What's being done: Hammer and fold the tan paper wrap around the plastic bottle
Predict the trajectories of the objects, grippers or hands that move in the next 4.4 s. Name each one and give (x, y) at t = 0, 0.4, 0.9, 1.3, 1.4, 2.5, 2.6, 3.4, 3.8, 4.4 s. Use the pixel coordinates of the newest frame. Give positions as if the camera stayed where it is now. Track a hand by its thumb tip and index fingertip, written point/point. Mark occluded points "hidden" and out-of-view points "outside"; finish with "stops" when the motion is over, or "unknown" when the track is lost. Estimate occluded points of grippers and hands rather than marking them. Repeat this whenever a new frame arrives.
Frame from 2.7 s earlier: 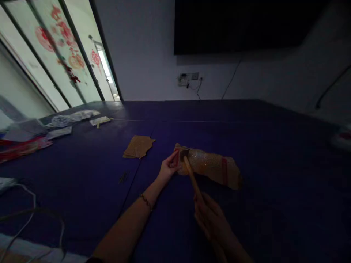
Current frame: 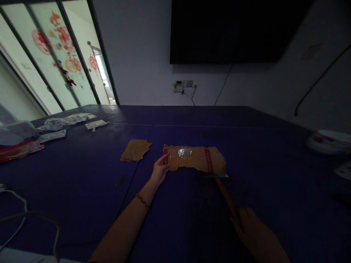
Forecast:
tan cardboard strip with red tape: (195, 159) (195, 158) (203, 160) stops
wooden-handled hammer: (228, 200) (229, 189) stops
small metal nail: hidden hidden hidden hidden hidden (164, 165) (170, 157) (176, 156) stops
left hand: (170, 166)/(168, 154) (170, 165)/(167, 154) (166, 160)/(165, 155) (124, 174)/(124, 175) (124, 175)/(123, 177) (161, 164)/(161, 162) (166, 160)/(167, 158) (174, 160)/(177, 159) stops
right hand: (234, 218)/(236, 223) (198, 177)/(195, 176) (199, 167)/(200, 164) stops

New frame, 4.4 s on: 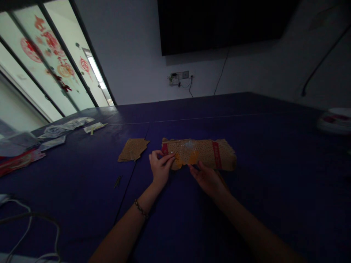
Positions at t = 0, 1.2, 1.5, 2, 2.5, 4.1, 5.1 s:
tan cardboard strip with red tape: (199, 153) (198, 154) (199, 155) (195, 156) (195, 158) (192, 155) (192, 155)
wooden-handled hammer: (224, 182) (224, 182) (224, 182) (224, 182) (224, 182) hidden (182, 186)
right hand: (198, 162)/(199, 159) (197, 162)/(200, 159) (197, 163)/(199, 160) (182, 171)/(181, 165) (175, 162)/(172, 163) unknown

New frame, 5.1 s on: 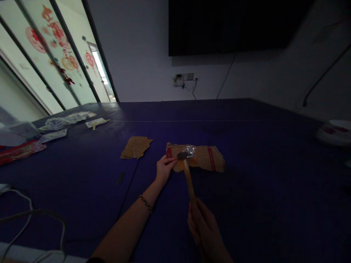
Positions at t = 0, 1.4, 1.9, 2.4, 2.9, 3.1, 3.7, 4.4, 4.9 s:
tan cardboard strip with red tape: (196, 157) (197, 160) (198, 161) (198, 160) (200, 163) (199, 162) (200, 164) stops
right hand: (192, 207)/(190, 209) (193, 211)/(191, 210) (192, 214)/(190, 215) (192, 214)/(189, 213) (194, 215)/(191, 213) (192, 213)/(190, 214) (191, 212)/(189, 212) (195, 211)/(193, 209) (193, 213)/(192, 209)

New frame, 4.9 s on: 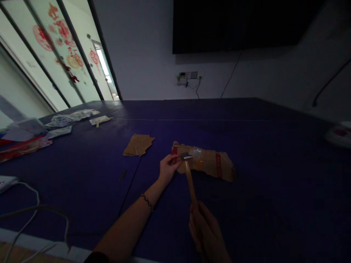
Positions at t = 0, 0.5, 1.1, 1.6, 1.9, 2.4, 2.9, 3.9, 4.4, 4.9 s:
tan cardboard strip with red tape: (203, 161) (205, 162) (204, 162) (204, 163) (204, 163) (205, 161) (205, 162) (191, 147) (195, 152) (202, 155)
wooden-handled hammer: (191, 187) (196, 186) (192, 187) (198, 186) (198, 187) (191, 187) (196, 187) (236, 193) (233, 194) (232, 196)
left hand: (181, 163)/(180, 157) (181, 163)/(181, 154) (181, 165)/(181, 154) (181, 164)/(181, 154) (181, 164)/(180, 153) (181, 163)/(179, 152) (180, 164)/(179, 152) (172, 157)/(168, 148) (174, 159)/(172, 151) (178, 162)/(175, 152)
right hand: (193, 211)/(192, 206) (195, 210)/(192, 210) (194, 210)/(190, 211) (197, 209)/(194, 209) (198, 208)/(196, 204) (194, 210)/(193, 207) (196, 208)/(195, 203) (245, 215)/(242, 215) (240, 214)/(238, 215) (237, 215)/(237, 220)

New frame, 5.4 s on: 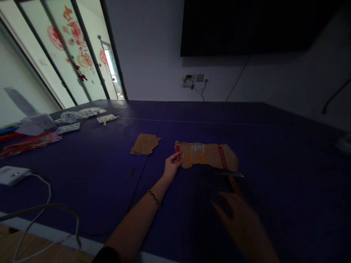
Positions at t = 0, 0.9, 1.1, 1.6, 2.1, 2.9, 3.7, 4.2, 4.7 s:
left hand: (184, 161)/(181, 152) (184, 163)/(181, 154) (183, 163)/(181, 154) (182, 162)/(180, 154) (184, 163)/(182, 155) (189, 166)/(186, 157) (190, 166)/(189, 160) stops
right hand: (216, 205)/(214, 199) (131, 178)/(135, 174) (132, 178)/(135, 174) (136, 178)/(133, 177) (169, 171)/(167, 171) (192, 164)/(189, 164) stops

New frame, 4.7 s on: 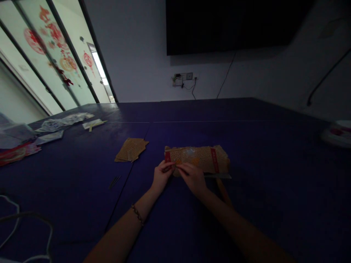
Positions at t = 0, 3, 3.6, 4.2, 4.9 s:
wooden-handled hammer: (225, 194) (184, 199) (183, 201) stops
right hand: (179, 169)/(175, 169) (196, 232)/(195, 225) (191, 234)/(189, 235) (190, 234)/(187, 229) (190, 230)/(189, 226)

